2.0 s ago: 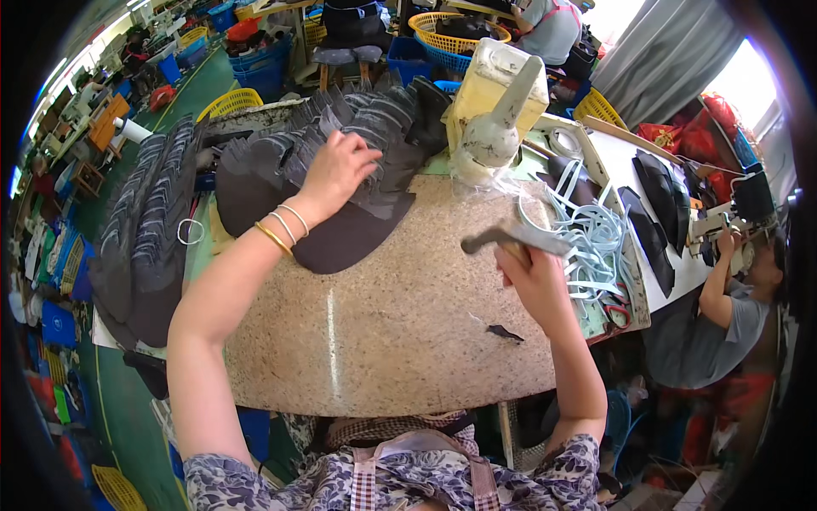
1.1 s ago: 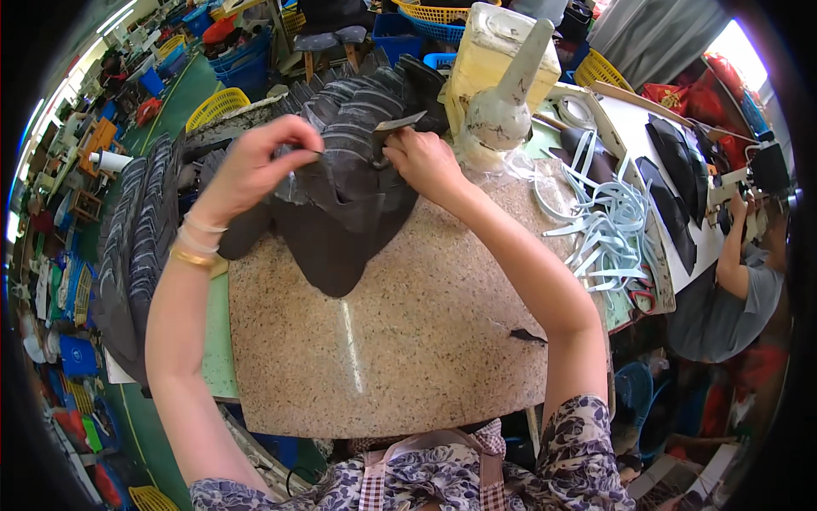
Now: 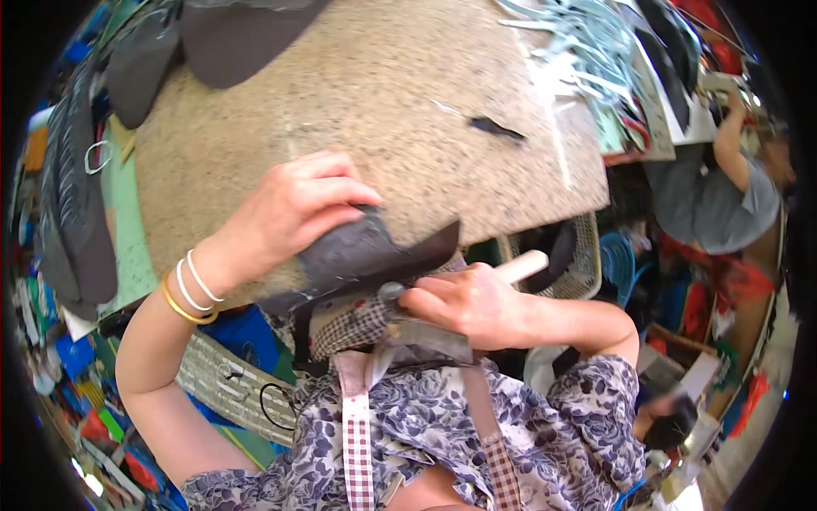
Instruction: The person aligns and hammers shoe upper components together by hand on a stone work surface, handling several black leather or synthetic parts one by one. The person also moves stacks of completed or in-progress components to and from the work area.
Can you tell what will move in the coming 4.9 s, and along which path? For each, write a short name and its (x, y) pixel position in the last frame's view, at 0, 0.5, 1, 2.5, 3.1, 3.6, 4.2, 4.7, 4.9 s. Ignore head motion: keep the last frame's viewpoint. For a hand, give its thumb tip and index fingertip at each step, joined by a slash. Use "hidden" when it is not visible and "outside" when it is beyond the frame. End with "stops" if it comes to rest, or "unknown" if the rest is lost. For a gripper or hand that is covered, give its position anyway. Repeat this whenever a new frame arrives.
metal hammer with wooden handle: (424, 335) (473, 293) (469, 285) (430, 240) (409, 255) (391, 250) (387, 269) (383, 266) (366, 271)
black shoe upper piece: (361, 266) (358, 299) (366, 305) (381, 295) (387, 286) (372, 299) (377, 302) (382, 301) (391, 293)
left hand: (351, 208)/(369, 193) (347, 248)/(364, 225) (348, 256)/(358, 232) (314, 275)/(320, 261) (316, 277)/(309, 266) (308, 286)/(295, 270) (313, 299)/(296, 277) (319, 311)/(298, 285) (333, 309)/(315, 289)
right hand: (420, 323)/(421, 304) (456, 303)/(449, 267) (439, 301)/(451, 257) (382, 255)/(402, 224) (378, 280)/(388, 239) (383, 287)/(376, 246) (373, 293)/(369, 254) (371, 301)/(367, 261) (364, 294)/(353, 261)

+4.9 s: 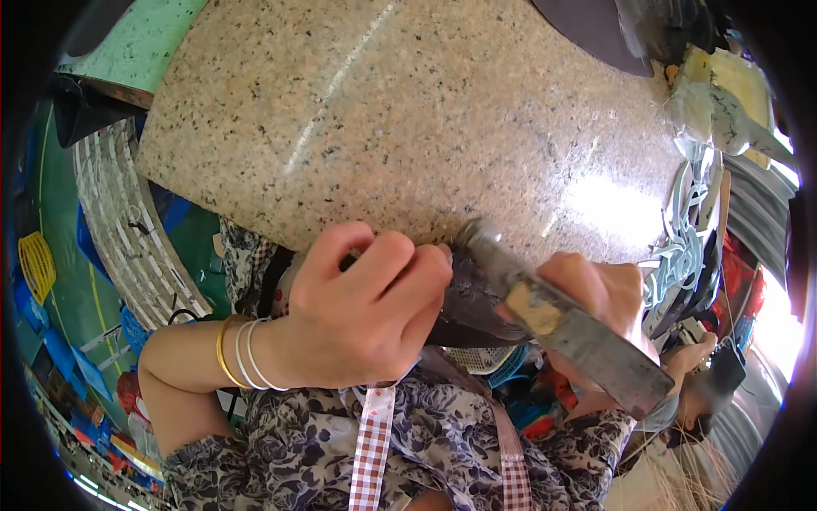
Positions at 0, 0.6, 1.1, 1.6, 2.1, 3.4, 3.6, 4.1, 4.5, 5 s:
metal hammer with wooden handle: (546, 317) (552, 310) (594, 328) (586, 296) (593, 306) (739, 309) (734, 125) hidden hidden hidden
black shoe upper piece: (462, 307) (465, 311) (469, 297) (481, 300) (483, 310) (662, 213) (639, 211) stops
black shoe upper piece: (600, 31) (600, 31) (600, 31) (600, 31) (600, 31) (600, 31) (600, 31) (600, 31) (600, 31) outside
left hand: (424, 291)/(440, 266) (415, 307)/(455, 288) (487, 261)/(503, 255) (511, 223)/(534, 215) (494, 255)/(534, 233) (678, 144)/(687, 133) outside outside (647, 1)/outside (646, 20)/(636, 14)
right hand: (505, 320)/(548, 303) (530, 309)/(544, 282) (563, 328)/(591, 312) (560, 297)/(584, 289) (552, 312)/(589, 296) (727, 303)/(718, 298) (713, 89)/(703, 95) outside/(649, 4) outside (710, 67)/(700, 83)

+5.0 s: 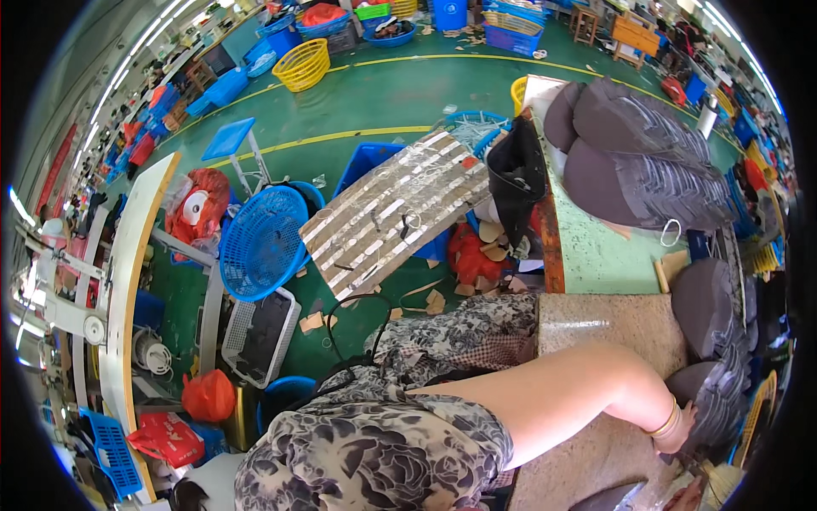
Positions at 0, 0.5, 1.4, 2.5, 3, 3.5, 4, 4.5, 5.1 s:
metal hammer with wooden handle: hidden (699, 451) (688, 484) (513, 500) (523, 502) (531, 501) (546, 492) (553, 481) (567, 469)
black shoe upper piece: (692, 390) (695, 399) (533, 444) (508, 423) (496, 435) (500, 435) (507, 433) (506, 444) (508, 438)
left hand: (692, 441)/(691, 436) (714, 403)/(707, 397) (544, 458)/(560, 455) (556, 441)/(564, 448) (550, 434)/(561, 445) (549, 425)/(563, 436) (550, 419)/(567, 424) (547, 416)/(561, 417) (540, 401)/(556, 399)
right hand: (702, 473)/(689, 483) (690, 441)/(677, 451) (675, 470)/(661, 479) (506, 499)/(529, 491) (512, 489)/(536, 491) (522, 491)/(541, 490) (530, 483)/(551, 484) (545, 476)/(567, 471) (550, 460)/(569, 458)

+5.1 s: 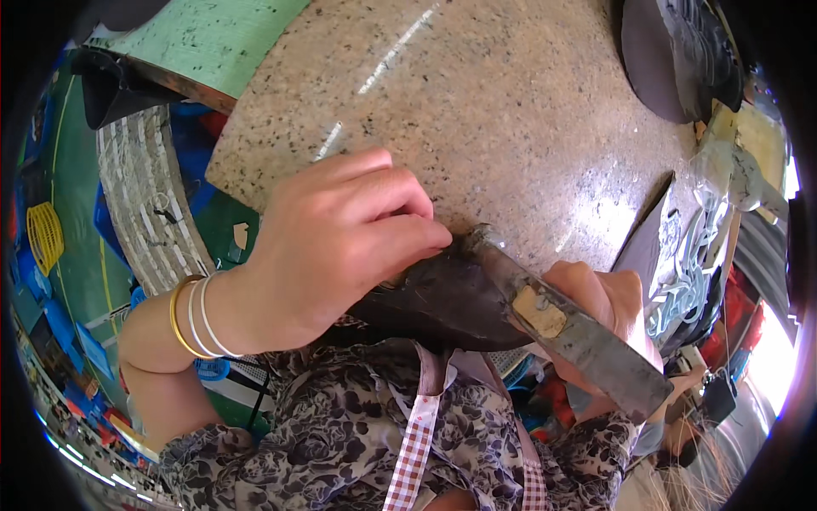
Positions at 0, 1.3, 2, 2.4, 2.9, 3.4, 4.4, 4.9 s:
metal hammer with wooden handle: (551, 319) (552, 299) (735, 310) (721, 255) (710, 122) (698, 80) (526, 357) (551, 363)
black shoe upper piece: (440, 304) (470, 301) (558, 307) (648, 259) stops
black shoe upper piece: (657, 64) (657, 64) (657, 64) (657, 64) (688, 57) hidden (490, 323) (489, 311)
left hand: (411, 261)/(428, 236) (409, 285)/(422, 260) (549, 351)/(557, 340) (674, 106)/(695, 72) (674, 32)/(663, 25) unknown
right hand: (514, 323)/(541, 298) (505, 320)/(526, 286) (708, 322)/(706, 305) (708, 249)/(705, 233) (697, 108)/(688, 101) (669, 75)/(666, 76) (516, 372)/(537, 332) (523, 369)/(552, 340)

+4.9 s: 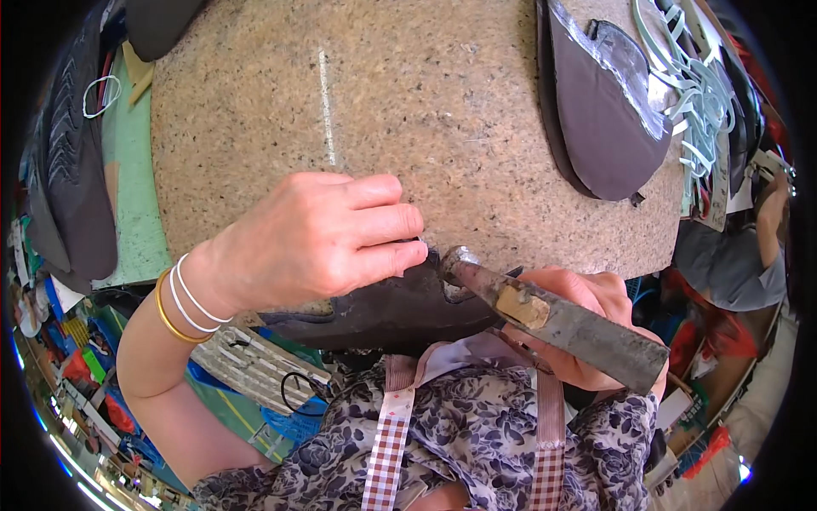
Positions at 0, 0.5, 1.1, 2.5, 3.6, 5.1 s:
metal hammer with wooden handle: (536, 314) (525, 323) (510, 311) (463, 275) (469, 259) (447, 257)
black shoe upper piece: (389, 310) (412, 315) (394, 306) (419, 300) (440, 293) (460, 277)
left hand: (387, 270)/(413, 249) (387, 272)/(415, 258) (364, 278)/(386, 248) (340, 289)/(336, 274) (346, 301)/(311, 266) (360, 298)/(336, 280)
right hand: (502, 337)/(521, 288) (496, 332)/(507, 301) (494, 322)/(500, 286) (435, 302)/(441, 274) (452, 296)/(438, 260) (427, 293)/(408, 251)

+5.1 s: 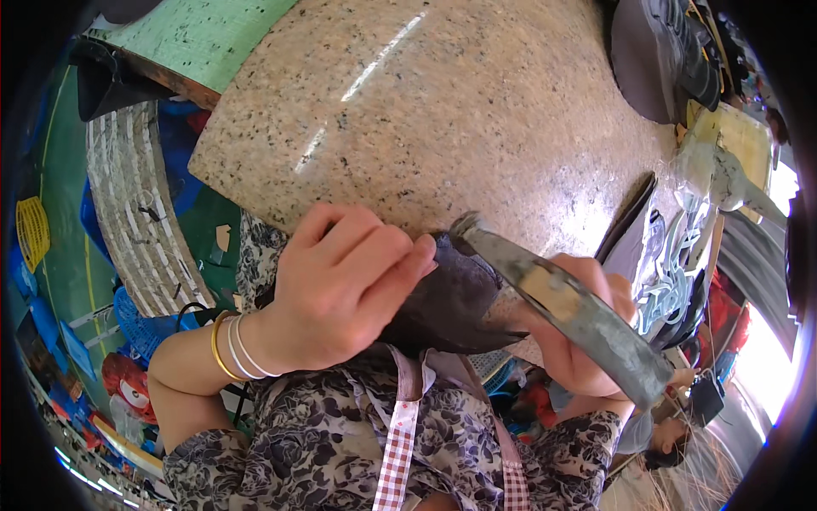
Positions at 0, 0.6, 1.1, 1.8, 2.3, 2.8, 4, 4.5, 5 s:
metal hammer with wooden handle: (559, 298) (551, 315) (722, 380) hidden hidden hidden (522, 328) (533, 330) (523, 340)
black shoe upper piece: (449, 300) (451, 293) (624, 291) (638, 260) stops
black shoe upper piece: (645, 66) (645, 66) (645, 66) (644, 62) (644, 60) hidden (398, 283) (403, 291) (413, 305)
left hand: (407, 274)/(427, 249) (403, 305)/(422, 281) (668, 270)/(680, 243) (618, 126)/(633, 113) (658, 73)/(659, 62) unknown
right hand: (511, 311)/(529, 275) (484, 309)/(502, 275) (711, 390)/(703, 374) (686, 159)/(689, 149) (671, 85)/(673, 81) (667, 68)/(670, 71) (503, 332)/(522, 312) (499, 342)/(523, 315) (493, 345)/(514, 319)

